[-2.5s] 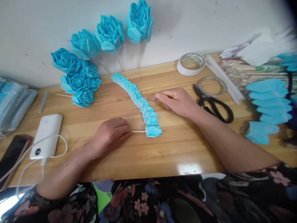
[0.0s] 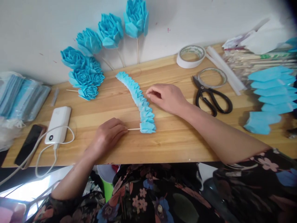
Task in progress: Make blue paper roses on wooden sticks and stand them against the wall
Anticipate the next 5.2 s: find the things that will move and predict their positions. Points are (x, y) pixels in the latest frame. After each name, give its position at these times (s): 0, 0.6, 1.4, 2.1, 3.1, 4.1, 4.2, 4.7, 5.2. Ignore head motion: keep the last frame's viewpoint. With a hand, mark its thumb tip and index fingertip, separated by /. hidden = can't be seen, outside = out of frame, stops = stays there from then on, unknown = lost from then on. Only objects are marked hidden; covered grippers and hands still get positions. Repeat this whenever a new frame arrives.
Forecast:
blue paper petal strip on wooden stick: (146, 115) (145, 116) (144, 114) (144, 111) (143, 107) (143, 115) stops
left hand: (125, 130)/(127, 131) (126, 131)/(127, 132) (126, 128)/(126, 130) (126, 127)/(127, 128) (126, 123)/(126, 125) (123, 131)/(126, 131) stops
right hand: (149, 95)/(147, 97) (150, 112)/(149, 116) (150, 113)/(149, 116) (149, 112)/(149, 116) (148, 102)/(146, 105) (149, 108)/(147, 109) (149, 109)/(148, 111) (147, 114)/(149, 114) (147, 114)/(150, 114)

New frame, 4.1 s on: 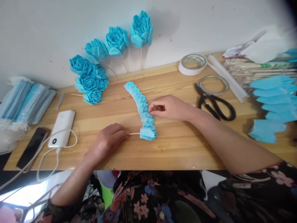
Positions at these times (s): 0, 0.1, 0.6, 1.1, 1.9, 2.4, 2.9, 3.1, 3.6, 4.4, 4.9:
blue paper petal strip on wooden stick: (146, 120) (146, 121) (147, 123) (146, 122) (145, 118) (144, 116) (144, 119) (144, 119) (144, 116) (144, 113) (143, 111)
left hand: (126, 136)/(128, 136) (125, 136)/(128, 136) (125, 136)/(129, 136) (125, 135)/(129, 135) (125, 133)/(128, 133) (126, 131)/(128, 131) (126, 130)/(128, 128) (127, 130)/(129, 129) (126, 130)/(130, 129) (125, 125)/(128, 125) (125, 121)/(128, 122)
right hand: (152, 114)/(150, 114) (152, 115)/(151, 116) (150, 120)/(152, 119) (150, 119)/(153, 120) (150, 106)/(154, 113) (149, 116)/(145, 116) (146, 127)/(143, 126) (146, 127)/(144, 125) (150, 98)/(150, 106) stops

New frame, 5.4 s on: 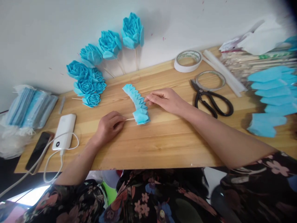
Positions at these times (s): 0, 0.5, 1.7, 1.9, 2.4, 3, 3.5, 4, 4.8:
blue paper petal strip on wooden stick: (140, 110) (141, 111) (140, 110) (140, 110) (140, 109) (140, 108) (140, 105) (139, 103) (142, 115)
left hand: (123, 121)/(126, 121) (124, 120)/(127, 119) (117, 124)/(126, 118) (117, 122)/(126, 118) (118, 120)/(127, 115) (120, 116)/(125, 114) (121, 113)/(125, 111) (121, 112)/(125, 111) (121, 118)/(126, 117)
right hand: (146, 95)/(144, 104) (147, 95)/(146, 103) (148, 97)/(145, 103) (148, 100)/(144, 105) (149, 103)/(145, 107) (149, 103)/(146, 108) (149, 101)/(145, 105) (150, 100)/(143, 101) (156, 96)/(146, 98)

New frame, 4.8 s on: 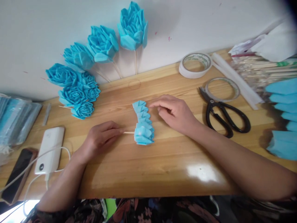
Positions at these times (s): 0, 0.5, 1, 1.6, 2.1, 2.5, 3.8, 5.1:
blue paper petal strip on wooden stick: (143, 128) (144, 131) (144, 126) (143, 124) (141, 133) (142, 131) (141, 129) (135, 142)
thin tape roll: (222, 90) (222, 90) (222, 90) (222, 90) (222, 90) (222, 90) (217, 88) (145, 114)
left hand: (119, 133)/(125, 133) (118, 137)/(125, 134) (118, 133)/(125, 129) (120, 130)/(126, 126) (116, 137)/(124, 134) (117, 136)/(124, 134) (116, 134)/(123, 130) (133, 132)/(132, 137)
right hand: (160, 108)/(149, 110) (157, 113)/(149, 120) (157, 113)/(150, 121) (160, 111)/(149, 115) (160, 110)/(150, 115) (159, 110)/(149, 114) (230, 95)/(229, 97) (145, 133)/(136, 133)

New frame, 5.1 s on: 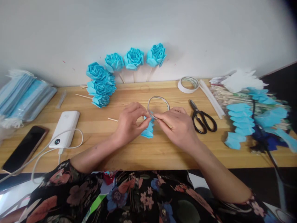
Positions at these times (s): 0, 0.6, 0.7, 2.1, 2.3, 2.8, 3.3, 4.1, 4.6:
thin tape roll: (159, 107) (153, 106) (149, 103) (152, 99) (153, 99) (154, 102) (156, 104) stops
black scissors: (201, 117) (201, 117) (201, 117) (163, 146) (166, 161) (163, 140) (153, 126) (152, 129) (155, 128)
left hand: (151, 117)/(149, 120) (144, 110)/(139, 112) (140, 105)/(135, 108) (134, 101)/(131, 105) (134, 102)/(130, 106) (137, 104)/(133, 108) (139, 106)/(137, 109) stops
right hand: (158, 119)/(151, 119) (182, 114)/(174, 106) (198, 114)/(192, 108) (161, 150)/(147, 135) (164, 175)/(145, 148) (170, 144)/(146, 133) (145, 120)/(138, 121) (144, 123)/(138, 121) (150, 124)/(141, 121)

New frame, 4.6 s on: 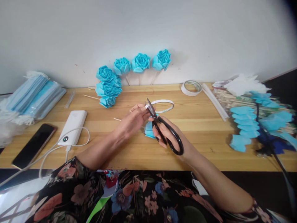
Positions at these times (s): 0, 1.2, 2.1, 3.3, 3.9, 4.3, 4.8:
thin tape roll: (161, 107) (192, 112) stops
black scissors: (161, 126) (241, 137) (196, 130) (205, 132) stops
small piece of white tape: hidden (227, 102) (184, 120) (157, 109) (154, 114) stops
left hand: (148, 106)/(143, 110) (189, 112)/(197, 108) (186, 122)/(179, 125) (148, 108)/(146, 111) (150, 112)/(148, 113) stops
right hand: (158, 122)/(148, 120) (251, 134)/(218, 121) (202, 134)/(200, 124) (158, 109)/(160, 112) (155, 112)/(156, 116) (156, 112)/(159, 119) (157, 113)/(159, 119)

